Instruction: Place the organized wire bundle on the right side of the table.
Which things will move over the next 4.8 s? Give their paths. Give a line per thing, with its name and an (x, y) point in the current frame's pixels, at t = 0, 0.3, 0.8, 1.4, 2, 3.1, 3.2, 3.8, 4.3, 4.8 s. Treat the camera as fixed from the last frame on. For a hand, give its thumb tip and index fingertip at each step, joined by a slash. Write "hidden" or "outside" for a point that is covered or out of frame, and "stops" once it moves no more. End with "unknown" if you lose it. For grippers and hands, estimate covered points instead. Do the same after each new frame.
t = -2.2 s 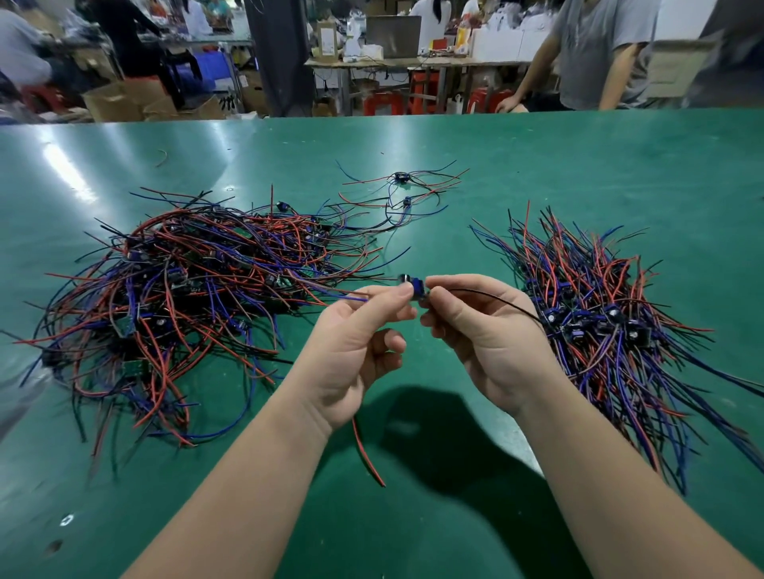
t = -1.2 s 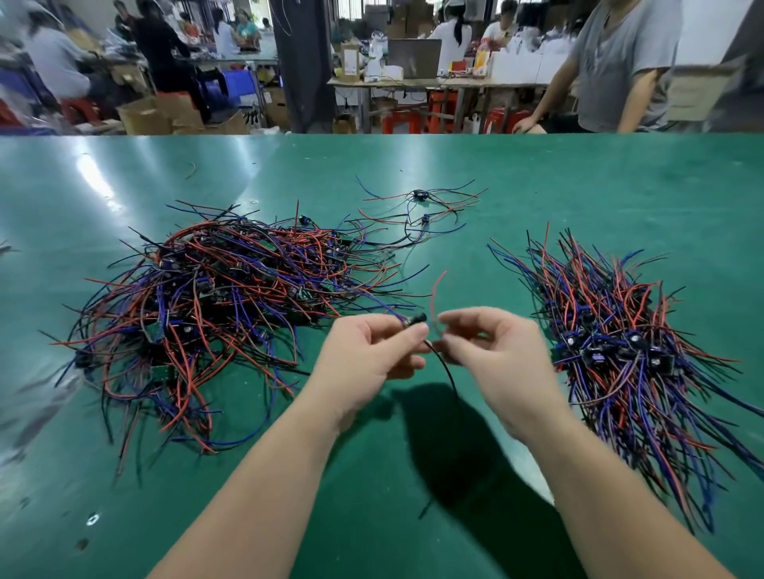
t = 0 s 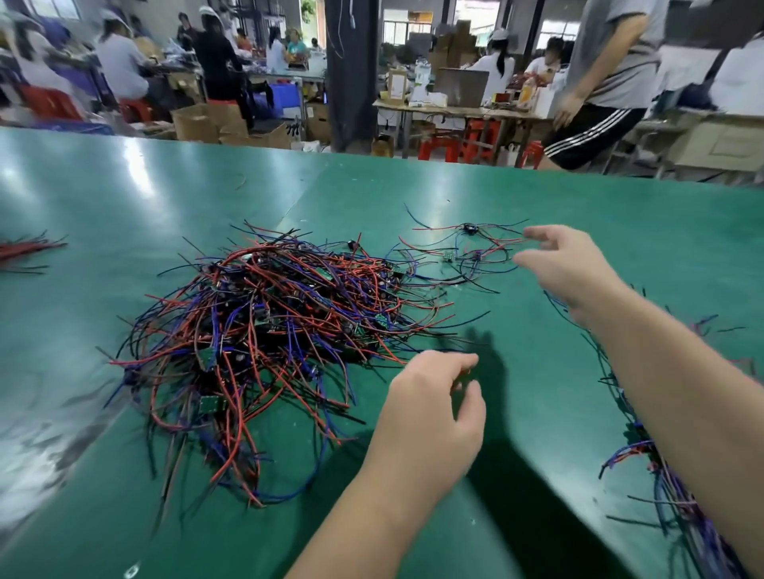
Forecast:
small circuit board with red, blue and black wires: hidden hidden hidden (380, 374) (453, 400) (520, 376) (519, 379) (473, 373) (538, 429) (537, 414)
left hand: (475, 378)/(480, 350) (374, 357)/(361, 319) (357, 342)/(362, 338) (525, 411)/(545, 397) (434, 400)/(450, 375) (446, 370)/(451, 335) (457, 380)/(477, 326) (477, 362)/(504, 364) (554, 415)/(563, 441) (544, 414)/(544, 439)
right hand: (515, 251)/(518, 224) (490, 408)/(479, 390) (504, 421)/(486, 408) (527, 358)/(479, 367) (529, 392)/(534, 374) (749, 350)/(760, 296) (732, 352)/(743, 298) (597, 376)/(596, 360) (549, 388)/(522, 388) (531, 398)/(530, 402)

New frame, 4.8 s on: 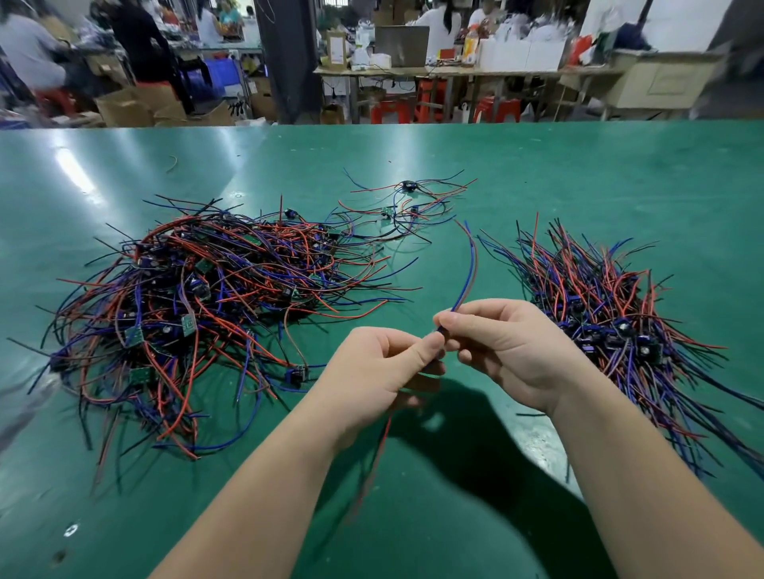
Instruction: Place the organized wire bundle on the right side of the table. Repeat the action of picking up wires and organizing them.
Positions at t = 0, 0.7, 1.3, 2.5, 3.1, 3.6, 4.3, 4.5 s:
small circuit board with red, blue and black wires: (443, 335) (444, 374) (438, 397) (443, 389) (453, 316) (434, 348) (441, 368) (438, 374)
left hand: (445, 333)/(452, 357) (456, 379)/(456, 380) (456, 403)/(447, 401) (442, 386)/(440, 383) (445, 343)/(446, 318) (451, 354)/(445, 358) (455, 373)/(451, 380) (451, 377)/(445, 384)
right hand: (437, 323)/(438, 326) (453, 339)/(444, 333) (506, 287)/(514, 286) (527, 259)/(518, 270) (462, 291)/(464, 288) (442, 305)/(444, 313) (524, 265)/(515, 260) (523, 269)/(508, 267)

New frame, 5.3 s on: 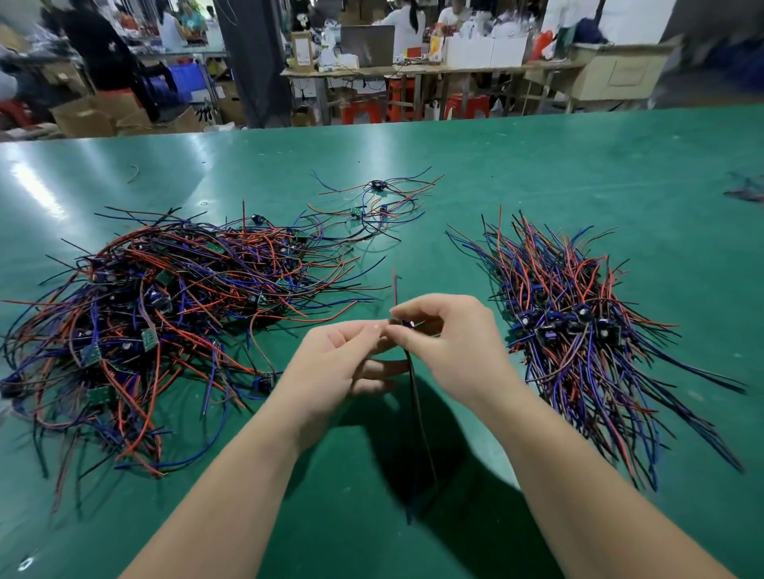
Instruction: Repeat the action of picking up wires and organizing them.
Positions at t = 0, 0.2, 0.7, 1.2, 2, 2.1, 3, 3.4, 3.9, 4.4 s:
small circuit board with red, blue and black wires: (400, 325) (426, 316) (542, 297) hidden hidden hidden hidden hidden hidden hidden
small circuit board with red, blue and black wires: (265, 383) (265, 383) (352, 366) (384, 328) (400, 307) (403, 310) (411, 367) (406, 356) (408, 348) (422, 366)
left hand: (383, 323)/(405, 330) (392, 334)/(415, 322) (349, 353)/(346, 351) (400, 310)/(400, 302) (405, 309)/(394, 301) (414, 314)/(403, 309) (410, 342)/(439, 370) (420, 350)/(420, 352) (421, 344)/(418, 345) (437, 368)/(427, 366)
right hand: (380, 327)/(386, 316) (402, 306)/(417, 281) (541, 285)/(547, 283) (357, 377)/(352, 368) (410, 293)/(417, 246) (415, 289)/(426, 244) (416, 309)/(416, 306) (404, 326)/(414, 319) (412, 313)/(406, 305) (467, 269)/(459, 259)

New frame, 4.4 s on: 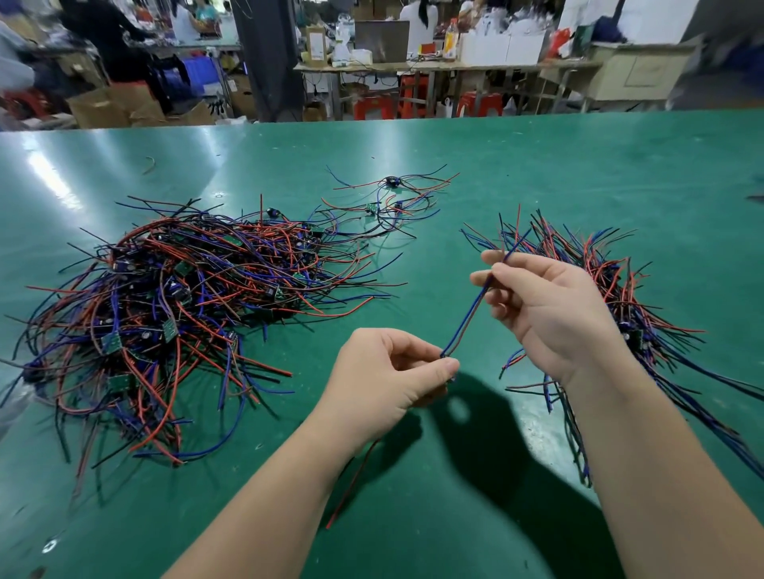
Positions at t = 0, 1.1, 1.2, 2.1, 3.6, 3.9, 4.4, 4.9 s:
small circuit board with red, blue and black wires: (446, 364) (447, 374) (447, 371) (434, 372) (409, 288) (443, 281) (415, 318) (415, 315)
left hand: (456, 367)/(447, 365) (457, 378)/(447, 379) (456, 376)/(444, 377) (444, 376)/(430, 377) (400, 298)/(394, 294) (413, 332)/(423, 308) (420, 323)/(424, 320) (419, 318)/(427, 317)
right hand: (489, 268)/(482, 258) (512, 258)/(489, 253) (508, 257)/(487, 252) (509, 268)/(509, 266) (421, 309)/(423, 289) (455, 271)/(452, 268) (424, 311)/(426, 283) (439, 302)/(433, 291)

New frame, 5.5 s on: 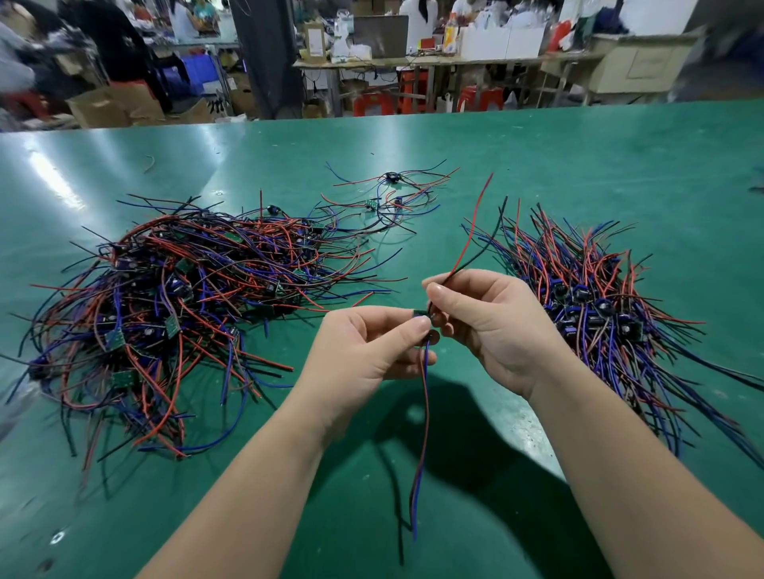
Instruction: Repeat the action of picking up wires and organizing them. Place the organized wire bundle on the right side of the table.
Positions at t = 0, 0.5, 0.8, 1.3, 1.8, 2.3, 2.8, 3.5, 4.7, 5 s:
small circuit board with red, blue and black wires: (423, 319) (432, 338) (433, 340) (430, 343) (425, 351) (429, 352) (432, 347) (450, 303) hidden hidden
left hand: (429, 324)/(431, 324) (438, 342)/(443, 352) (440, 348)/(439, 356) (435, 351)/(433, 356) (430, 360)/(429, 364) (432, 364)/(431, 363) (436, 358)/(432, 358) (403, 313)/(425, 306) (277, 321)/(239, 316) (281, 305)/(249, 293)
right hand: (429, 293)/(425, 293) (513, 246)/(526, 253) (500, 247)/(531, 254) (512, 240)/(550, 258) (533, 235)/(534, 251) (540, 234)/(570, 263) (550, 226)/(567, 257) (435, 277)/(443, 246) (496, 274)/(492, 265) (473, 285)/(465, 279)

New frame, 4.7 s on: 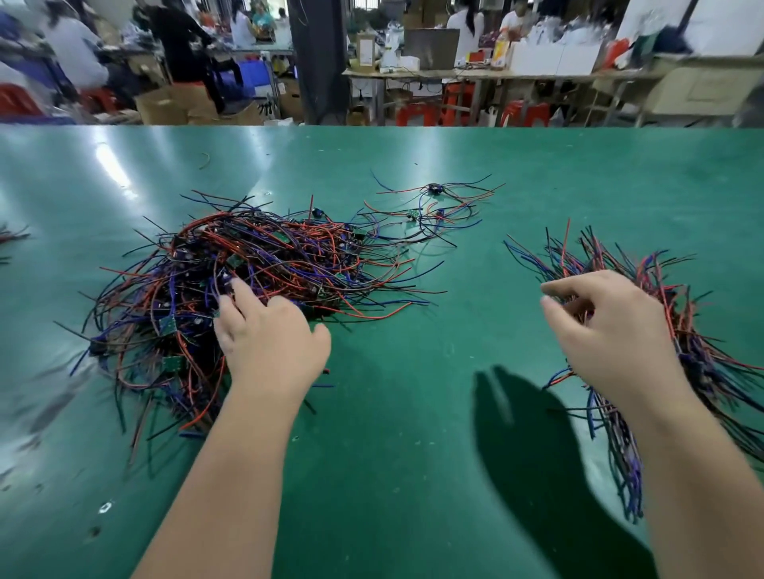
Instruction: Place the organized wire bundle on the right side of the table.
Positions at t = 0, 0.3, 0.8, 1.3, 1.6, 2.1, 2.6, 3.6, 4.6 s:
small circuit board with red and black wires: hidden hidden hidden (319, 265) (434, 301) (482, 285) (480, 288) (453, 226) (453, 226)
left hand: (316, 323)/(281, 316) (323, 308)/(292, 293) (292, 316)/(287, 291) (325, 271)/(327, 218) (403, 308)/(424, 245) (411, 304)/(416, 278) (456, 347)/(458, 344) (385, 297)/(394, 281) (284, 302)/(264, 294)
right hand: (546, 298)/(542, 288) (519, 308)/(512, 300) (495, 320)/(482, 319) (475, 328)/(464, 325) (435, 341)/(437, 307) (487, 286)/(469, 298) (489, 294)/(462, 292) (456, 229)/(477, 204) (455, 352)/(439, 344)

